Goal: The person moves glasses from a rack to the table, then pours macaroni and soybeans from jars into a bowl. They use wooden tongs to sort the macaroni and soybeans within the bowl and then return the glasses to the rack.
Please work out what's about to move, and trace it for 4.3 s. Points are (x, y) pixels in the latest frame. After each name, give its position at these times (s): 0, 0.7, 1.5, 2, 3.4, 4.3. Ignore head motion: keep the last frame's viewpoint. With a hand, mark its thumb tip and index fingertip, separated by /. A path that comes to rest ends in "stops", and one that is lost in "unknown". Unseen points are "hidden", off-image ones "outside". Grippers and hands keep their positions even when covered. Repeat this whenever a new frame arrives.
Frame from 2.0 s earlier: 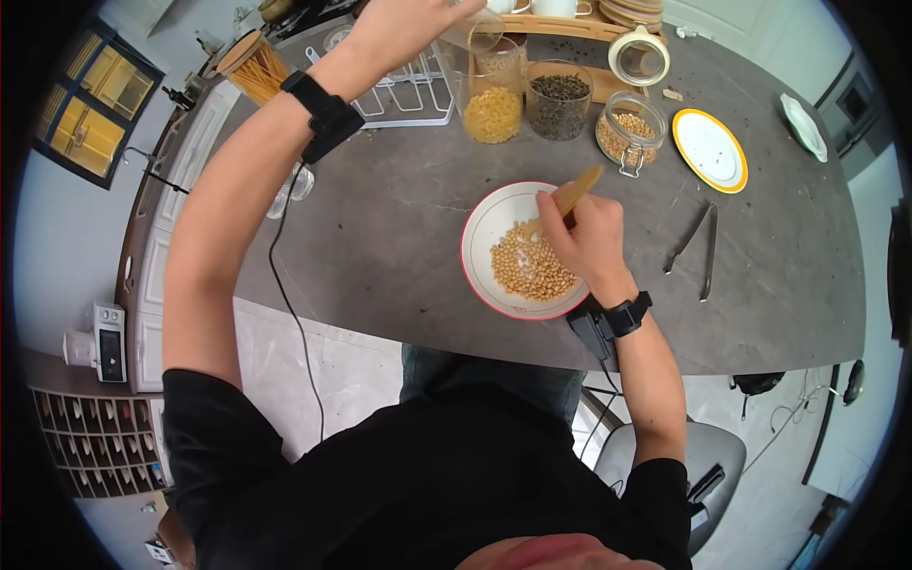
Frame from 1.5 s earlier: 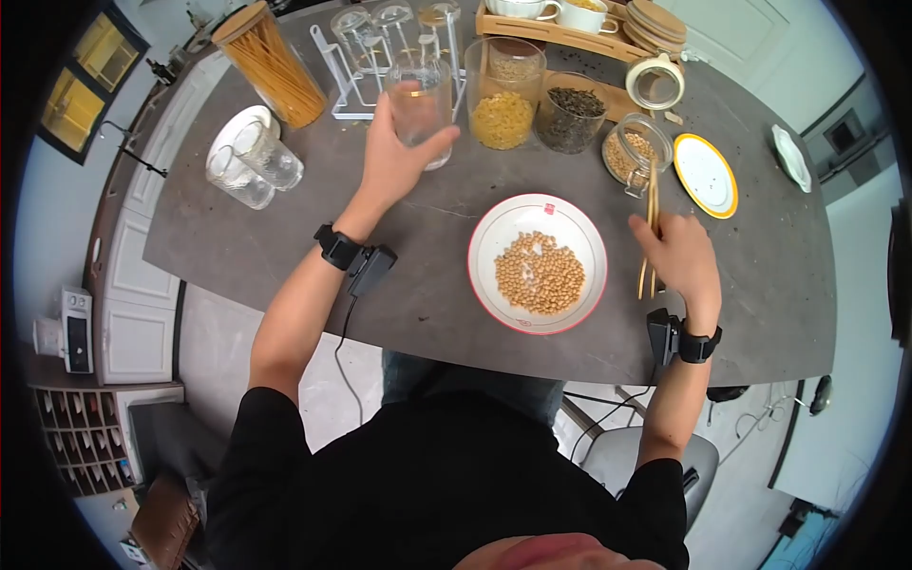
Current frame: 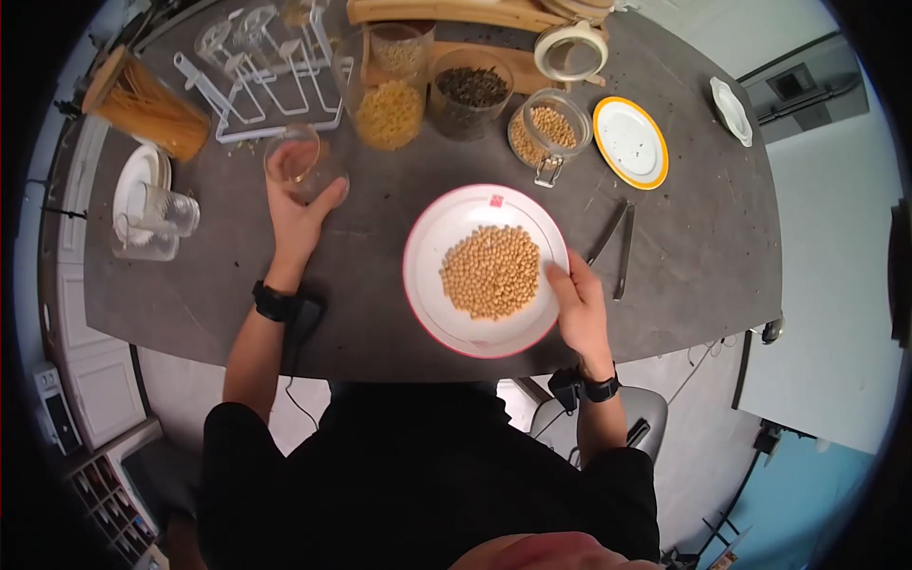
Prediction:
white bowl with red rim: (486, 271) (509, 241) (531, 183) (534, 143) (536, 140) (541, 138)
pile of soybeans: (490, 271) (514, 237) (533, 179) (535, 140) (544, 126) (545, 124)
left hand: (342, 183)/(299, 142) (402, 274)/(403, 227) (473, 228)/(501, 188) (500, 185)/(508, 152) (520, 185)/(516, 154) (528, 178)/(522, 152)
right hand: (555, 263)/(544, 251) (571, 233)/(559, 224) (607, 140)/(603, 128) (602, 125)/(594, 118) (566, 138)/(578, 111) (555, 136)/(564, 119)

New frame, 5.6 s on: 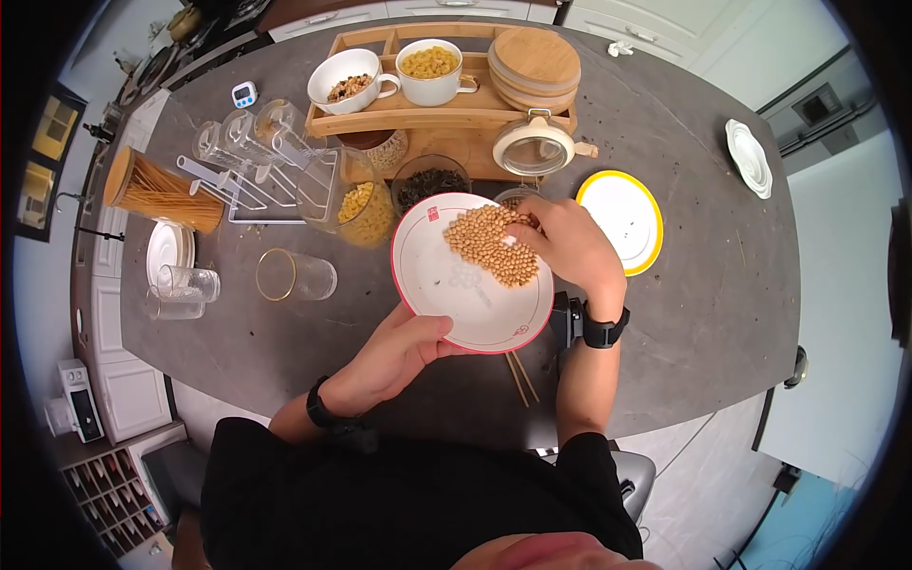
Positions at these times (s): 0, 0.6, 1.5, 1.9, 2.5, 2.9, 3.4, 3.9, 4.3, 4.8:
right hand: (511, 229)/(522, 223) (501, 236)/(511, 220) (521, 262)/(529, 231) (517, 243)/(529, 230) (509, 254)/(519, 229) (512, 236)/(524, 226) (506, 233)/(519, 214) (513, 225)/(523, 217) (502, 232)/(512, 222) (519, 208)/(526, 203)

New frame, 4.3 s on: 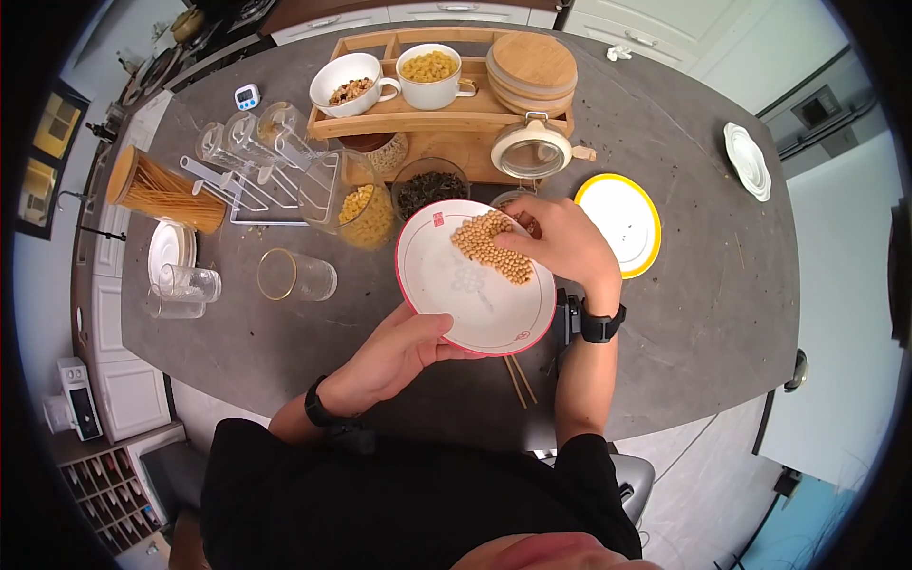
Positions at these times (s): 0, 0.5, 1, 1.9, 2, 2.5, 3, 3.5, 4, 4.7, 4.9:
right hand: (500, 234)/(511, 224) (517, 211)/(524, 206) (496, 222)/(504, 218) (496, 224)/(505, 218) (500, 218)/(506, 215) (510, 248)/(520, 229) (520, 211)/(526, 198) (518, 261)/(523, 235) (514, 212)/(522, 205) (512, 232)/(522, 220) (516, 215)/(527, 208)

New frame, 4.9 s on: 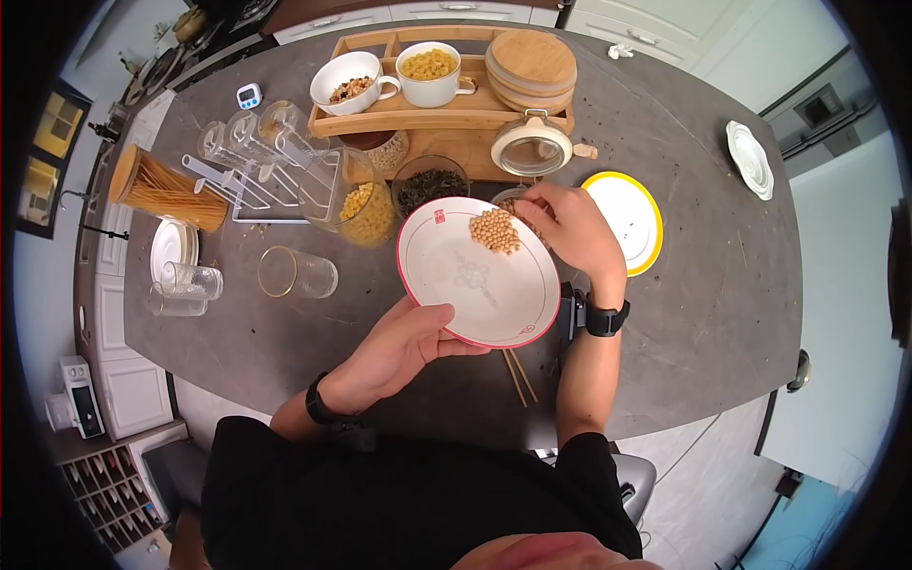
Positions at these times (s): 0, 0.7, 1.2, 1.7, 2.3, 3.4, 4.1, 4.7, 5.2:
right hand: (516, 212)/(527, 205) (515, 223)/(521, 213) (503, 246)/(513, 218) (511, 223)/(519, 207) (515, 212)/(521, 204) (499, 228)/(506, 215) (513, 231)/(513, 216) (511, 223)/(516, 217) (510, 231)/(513, 218)

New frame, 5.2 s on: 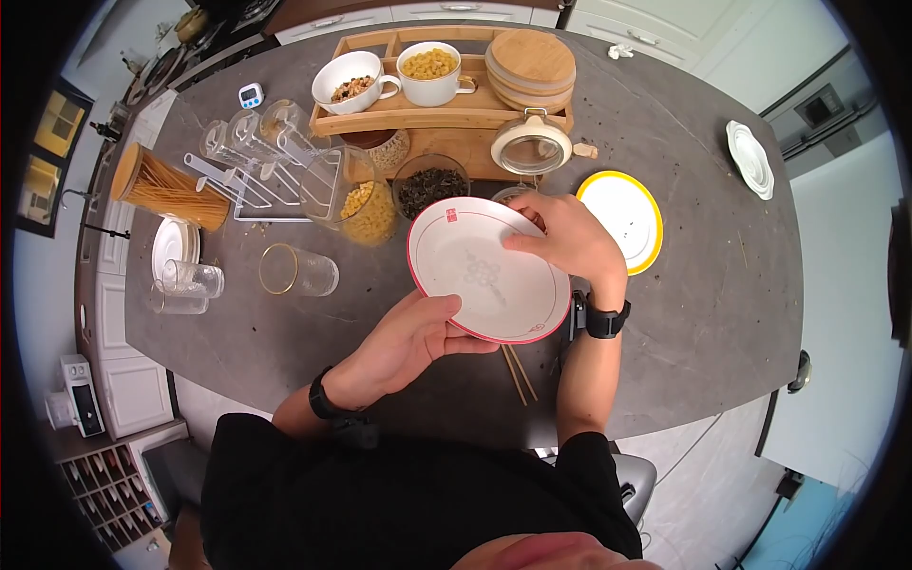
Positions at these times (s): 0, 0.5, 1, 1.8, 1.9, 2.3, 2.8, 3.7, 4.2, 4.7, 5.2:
white bowl with red rim: (489, 271) (486, 275) (483, 278) (385, 363) (381, 367) (374, 376) stops
wooden tongs: (517, 369) (517, 369) (517, 369) (517, 369) (517, 369) (517, 369) (517, 369) (517, 369) (505, 345) (510, 343) (516, 344)
left hand: (454, 295)/(490, 282) (450, 302)/(484, 286) (446, 312)/(479, 289) (348, 390)/(371, 354) (343, 392)/(367, 357) (339, 384)/(354, 360) (330, 377)/(332, 362) (308, 322)/(302, 302) (323, 288)/(295, 235) (327, 289)/(304, 241) (325, 288)/(301, 240)
right hand: (510, 229)/(512, 216) (511, 219)/(515, 211) (522, 205)/(522, 198) (424, 321)/(458, 320) (418, 336)/(447, 339) (416, 362)/(435, 375) (422, 363)/(436, 379) (468, 372)/(475, 369) (520, 370)/(531, 367) (507, 361)/(519, 361) (521, 360)/(534, 363)

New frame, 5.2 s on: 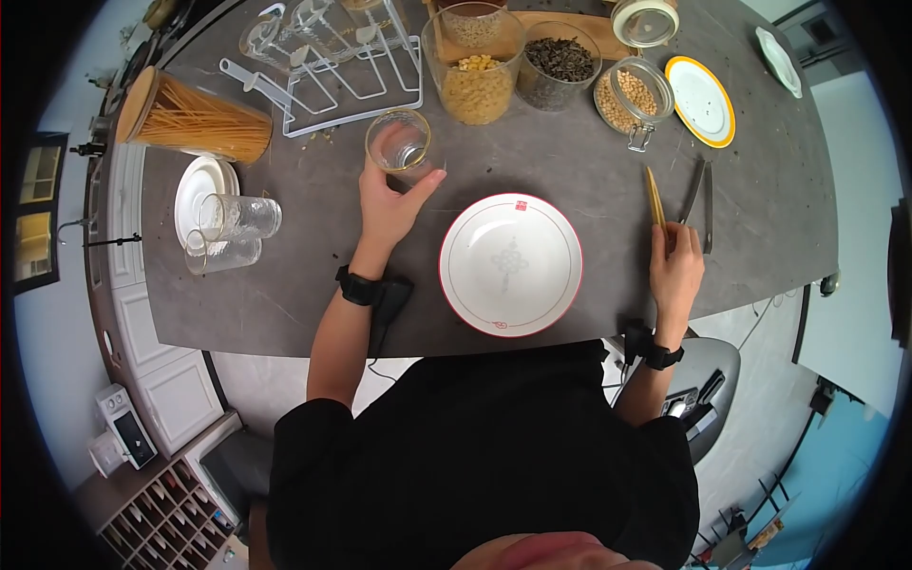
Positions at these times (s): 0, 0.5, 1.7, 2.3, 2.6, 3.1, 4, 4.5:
wooden tongs: (657, 207) (669, 211) (639, 326) (639, 326) (639, 326) (639, 326) (639, 326) hidden
gold-rimmed clear glass: (403, 148) (351, 144) (362, 140) (367, 42) (345, 46) (334, 69) (318, 93) (318, 93)
textured clear glass: (241, 218) (241, 218) (241, 218) (247, 213) (253, 209) (250, 201) (281, 2) (302, 66)
left hand: (440, 173)/(399, 124) (398, 151)/(341, 129) (375, 152)/(354, 113) (239, 225)/(204, 191) (243, 222)/(213, 183) (238, 223)/(207, 190) (196, 265)/(138, 293) (249, 242)/(201, 240)
right hand: (659, 226)/(667, 229) (665, 229)/(676, 231) (403, 176)/(407, 115) (379, 44)/outside (345, 57)/(340, 3) (317, 78)/(328, 26) (229, 4)/outside (257, 69)/(264, 12)

